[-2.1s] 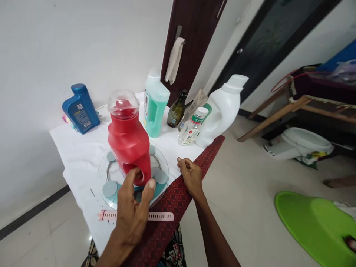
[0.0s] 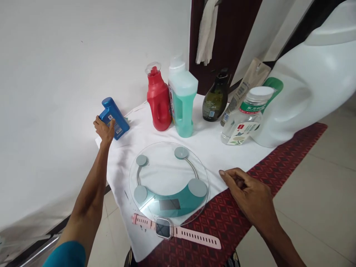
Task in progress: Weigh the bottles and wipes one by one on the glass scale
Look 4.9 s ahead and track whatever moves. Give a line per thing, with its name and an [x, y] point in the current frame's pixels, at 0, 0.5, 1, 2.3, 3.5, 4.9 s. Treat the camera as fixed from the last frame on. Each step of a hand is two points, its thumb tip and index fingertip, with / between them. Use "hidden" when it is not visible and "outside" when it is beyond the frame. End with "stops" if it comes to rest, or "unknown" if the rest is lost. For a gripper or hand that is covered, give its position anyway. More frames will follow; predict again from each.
blue oil bottle: [114, 119] [114, 121] [131, 139] [192, 132] [210, 117] [210, 117]
pack of wet wipes: [109, 128] [109, 128] [109, 128] [109, 128] [109, 128] [136, 147]
left hand: [112, 121]/[98, 115] [115, 122]/[105, 124] [129, 148]/[115, 145] [187, 152]/[167, 134] [123, 134]/[106, 127] [136, 161]/[121, 149]
right hand: [219, 170]/[223, 181] [218, 169]/[224, 182] [219, 172]/[223, 181] [253, 170]/[239, 182] [233, 172]/[230, 181] [230, 167]/[228, 182]

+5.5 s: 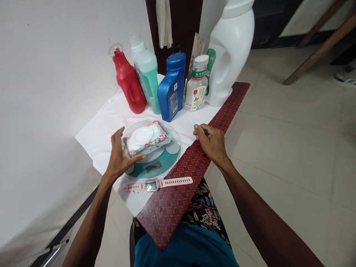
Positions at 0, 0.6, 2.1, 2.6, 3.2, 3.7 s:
blue oil bottle: [172, 88] [172, 88] [172, 88] [171, 82] [120, 117] [127, 125]
pack of wet wipes: [146, 139] [150, 137] [196, 118] stops
left hand: [144, 153]/[125, 128] [150, 150]/[137, 128] [174, 91]/[163, 95] [174, 91]/[159, 90] [127, 130]/[112, 129] [135, 138]/[117, 134]
right hand: [195, 125]/[194, 136] [195, 124]/[194, 135] [199, 121]/[219, 103] [198, 121]/[217, 104] [197, 122]/[213, 108] [196, 123]/[212, 108]

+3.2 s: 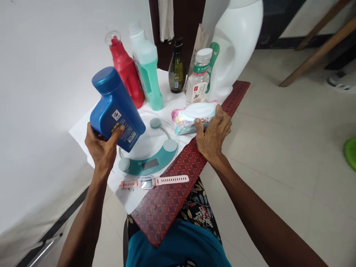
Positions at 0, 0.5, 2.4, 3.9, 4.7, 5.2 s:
red detergent bottle: [127, 70] [127, 70] [127, 70] [114, 114] [119, 117] [83, 96]
blue oil bottle: [116, 111] [122, 121] [60, 105] stops
left hand: [124, 126]/[107, 124] [132, 134]/[113, 129] unknown
right hand: [196, 120]/[213, 106] [196, 121]/[213, 107] [183, 127]/[196, 105] [182, 125]/[198, 108] [180, 126]/[198, 109] [184, 126]/[198, 107]

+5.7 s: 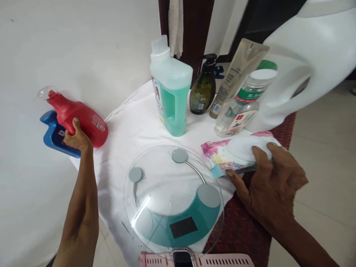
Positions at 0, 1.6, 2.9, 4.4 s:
red detergent bottle: [78, 119] [62, 126] [62, 126] hidden
translucent bottle of green cleaner: [170, 89] [118, 108] [144, 161] [113, 154]
left hand: [74, 117]/[78, 129] [94, 101]/[99, 138] outside/[124, 237] unknown
right hand: [226, 167]/[254, 143] [225, 168]/[248, 144] [224, 169]/[248, 146] [251, 207]/[268, 178]

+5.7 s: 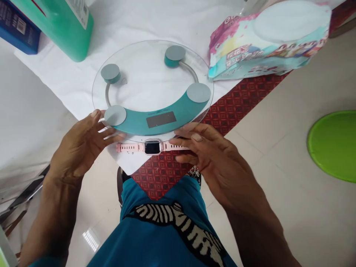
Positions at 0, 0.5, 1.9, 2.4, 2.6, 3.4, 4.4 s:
round glass scale: [153, 90] [155, 89] [164, 96] [164, 94] [165, 94] [164, 92] [160, 97]
left hand: [104, 110]/[111, 117] [111, 111]/[112, 115] [140, 130]/[128, 115] [152, 130]/[132, 117] [152, 129]/[133, 117] [147, 126]/[130, 115] [130, 140]/[128, 136]
right hand: [188, 130]/[187, 133] [176, 124]/[176, 133] [183, 126]/[177, 133] [181, 128]/[180, 134] [182, 128]/[181, 131] [182, 133]/[174, 140] [183, 154]/[170, 145]

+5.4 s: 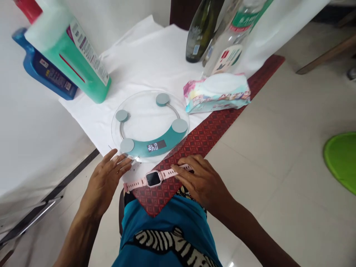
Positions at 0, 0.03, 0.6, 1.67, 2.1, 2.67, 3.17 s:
pack of wet wipes: [217, 93] [217, 93] [217, 93] [217, 93] [217, 93] [217, 93] [225, 90]
left hand: [119, 156]/[119, 151] [117, 157]/[117, 151] [132, 158]/[112, 142] [125, 155]/[107, 139] [118, 151]/[101, 139] [184, 63]/[165, 54] [212, 107]/[216, 76]
right hand: [179, 172]/[171, 168] [179, 172]/[171, 166] [165, 172]/[164, 169] [157, 214]/[152, 187] [199, 202]/[201, 208] [147, 196]/[159, 196] [153, 181]/[156, 190]

